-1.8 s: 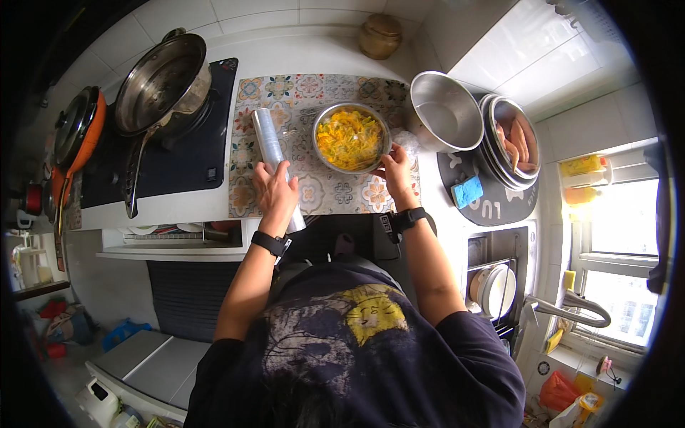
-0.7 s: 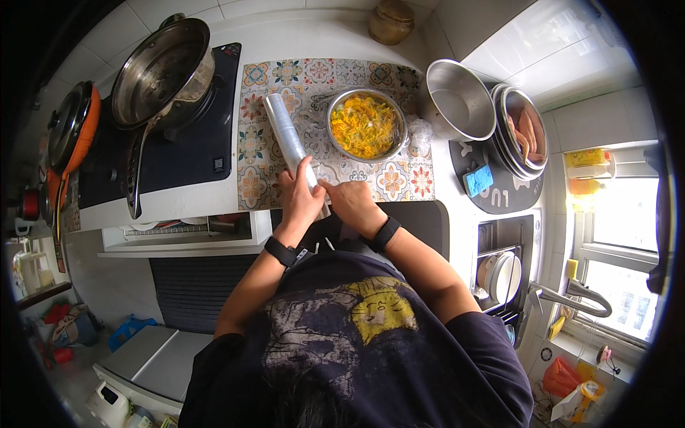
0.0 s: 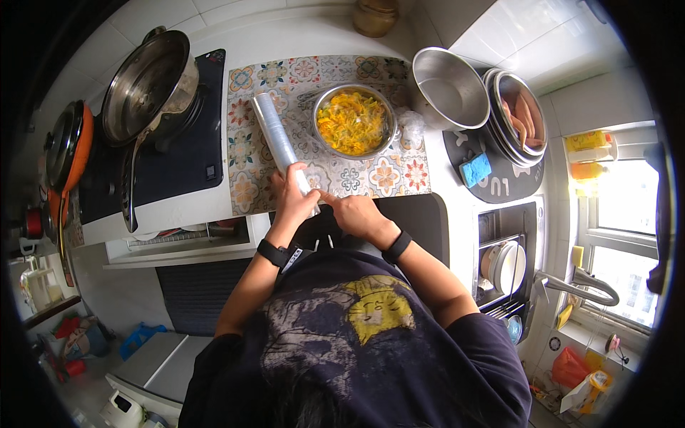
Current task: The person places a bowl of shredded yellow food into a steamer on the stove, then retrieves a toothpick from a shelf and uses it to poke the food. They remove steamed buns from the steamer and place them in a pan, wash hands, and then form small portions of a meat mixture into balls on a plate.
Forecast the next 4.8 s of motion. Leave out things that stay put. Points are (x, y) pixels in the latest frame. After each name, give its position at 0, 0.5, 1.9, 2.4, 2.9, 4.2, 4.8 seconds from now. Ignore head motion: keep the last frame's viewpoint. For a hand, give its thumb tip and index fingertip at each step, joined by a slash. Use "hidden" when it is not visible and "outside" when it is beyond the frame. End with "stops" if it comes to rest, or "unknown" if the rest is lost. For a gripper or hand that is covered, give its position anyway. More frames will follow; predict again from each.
left hand: (311, 190)/(301, 165) (316, 187)/(299, 162) (299, 176)/(286, 155) (303, 175)/(289, 154) (295, 160)/(280, 153) (300, 151)/(291, 138) (298, 149)/(290, 130)
right hand: (337, 209)/(319, 187) (341, 201)/(323, 181) (315, 190)/(303, 169) (325, 184)/(314, 166) (333, 196)/(316, 170) (314, 165)/(304, 145) (328, 170)/(313, 150)

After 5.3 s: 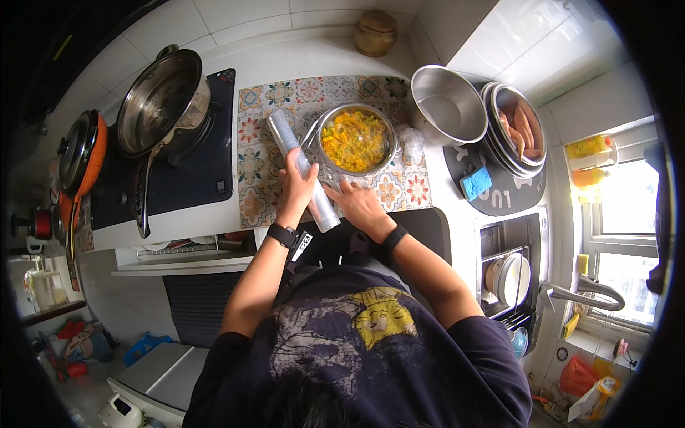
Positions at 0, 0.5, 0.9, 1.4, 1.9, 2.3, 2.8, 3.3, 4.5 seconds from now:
left hand: (313, 166)/(296, 147) (308, 170)/(295, 149) (308, 167)/(296, 146) (307, 166)/(296, 143) (306, 159)/(296, 141) (302, 154)/(300, 135) (310, 157)/(302, 133) (314, 154)/(304, 134) (315, 160)/(296, 133)
right hand: (343, 200)/(326, 187) (309, 170)/(307, 151) (315, 175)/(309, 152) (323, 180)/(319, 164) (299, 162)/(308, 143) (297, 158)/(309, 143) (309, 153)/(314, 142) (313, 152)/(316, 143) (297, 156)/(308, 141)

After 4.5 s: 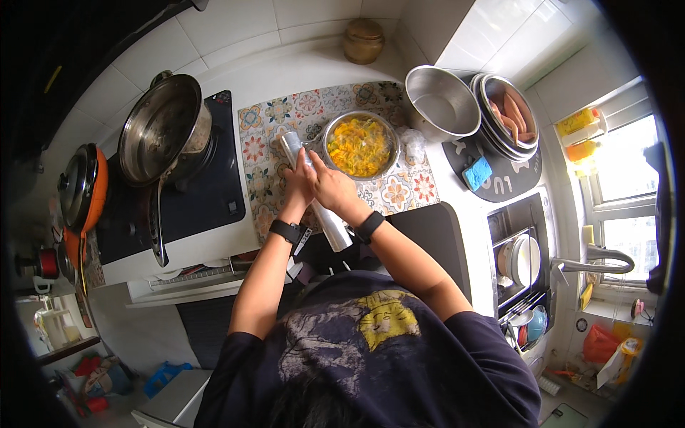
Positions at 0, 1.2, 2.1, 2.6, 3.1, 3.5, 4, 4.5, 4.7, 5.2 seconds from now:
right hand: (306, 169)/(314, 153) (311, 160)/(314, 154) (316, 161)/(314, 154) (317, 167)/(321, 162) (303, 160)/(305, 149) (307, 149)/(309, 143) (307, 144)/(312, 146) (300, 163)/(304, 146) (300, 148)/(309, 143) (304, 143)/(306, 141)

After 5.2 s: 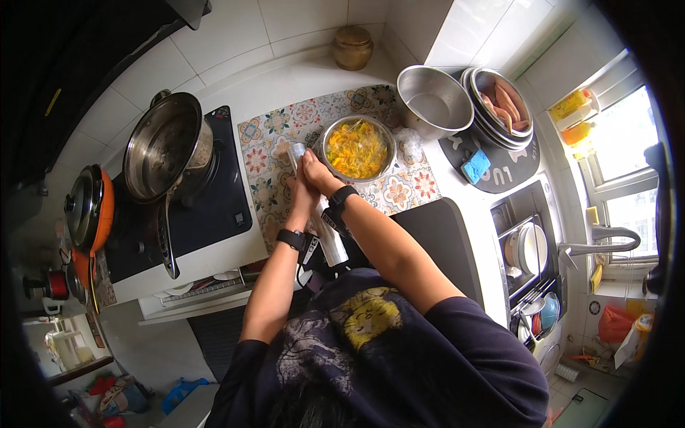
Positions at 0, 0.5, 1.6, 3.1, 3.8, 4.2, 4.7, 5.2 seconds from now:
roll of plastic wrap: (316, 203) (310, 199) (310, 187) stops
left hand: (319, 174)/(304, 153) (314, 172)/(291, 152) (315, 146)/(309, 144) (333, 130)/(323, 124) (315, 158)/(305, 154) (309, 155)/(311, 152) (336, 172)/(333, 169) (312, 162)/(305, 161)
right hand: (304, 151)/(306, 150) (299, 158)/(307, 153) (384, 149)/(391, 140) (386, 134)/(381, 128) (396, 133)/(386, 127) (391, 134)/(376, 130) (387, 125)/(375, 122) (396, 151)/(393, 143)

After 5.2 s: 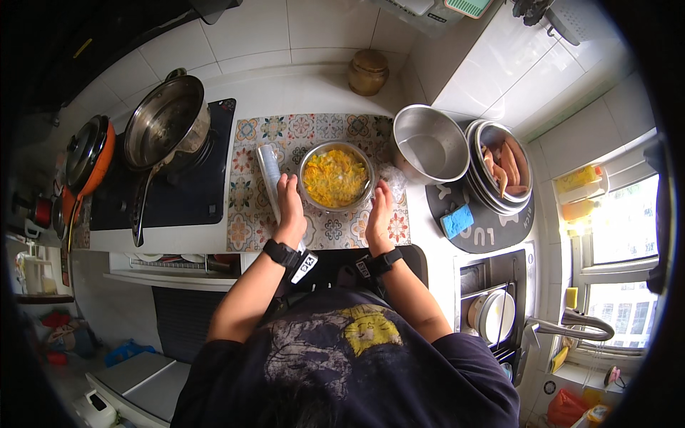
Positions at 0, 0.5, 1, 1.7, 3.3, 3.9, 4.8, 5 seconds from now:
left hand: (292, 176)/(288, 173) (299, 183)/(299, 178) (299, 186)/(296, 179) (299, 185)/(292, 177) (330, 185)/(313, 163) (312, 170)/(305, 168) (303, 182)/(305, 183) (305, 183)/(307, 180)
right hand: (379, 186)/(381, 177) (376, 171)/(369, 162) (377, 170)/(377, 160) (377, 170)/(378, 160) (357, 179)/(369, 158) (377, 185)/(370, 185) stops

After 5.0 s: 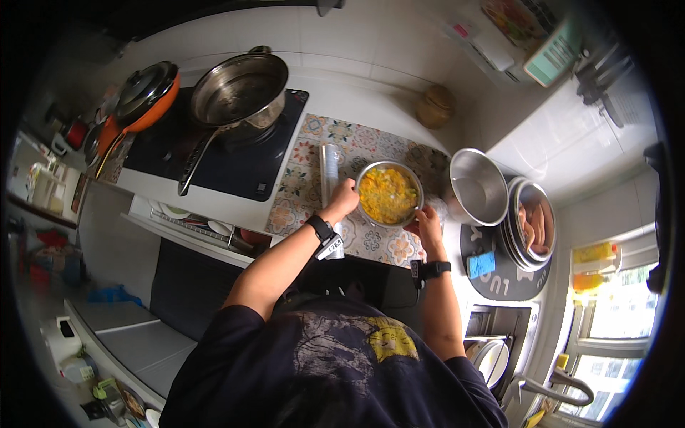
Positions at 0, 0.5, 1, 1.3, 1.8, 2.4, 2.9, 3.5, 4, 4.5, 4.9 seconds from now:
roll of plastic wrap: (331, 200) (331, 200) (331, 200) (331, 200) (331, 200) (314, 204) (325, 204) (320, 206) stops
steel bowl of shredded yellow food: (389, 194) (376, 156) (270, 70) (253, 75) (253, 88) (230, 87) (230, 87) (240, 87) stops
left hand: (355, 191)/(356, 189) (330, 165)/(335, 150) (235, 203)/(233, 179) (229, 222)/(230, 208) (249, 227)/(250, 205) (315, 241)/(320, 218) (328, 238)/(334, 216) (251, 135)/(254, 115) (235, 109)/(238, 109) (237, 99)/(241, 90) (262, 156)/(270, 138)
right hand: (417, 210)/(413, 207) (427, 165)/(422, 169) (313, 67)/(309, 76) (284, 69)/(282, 77) (277, 86)/(277, 86) (267, 78)/(257, 72) (271, 90)/(254, 89) (252, 111)/(249, 107) (256, 102)/(249, 102) (260, 80)/(246, 71) (311, 159)/(308, 155)

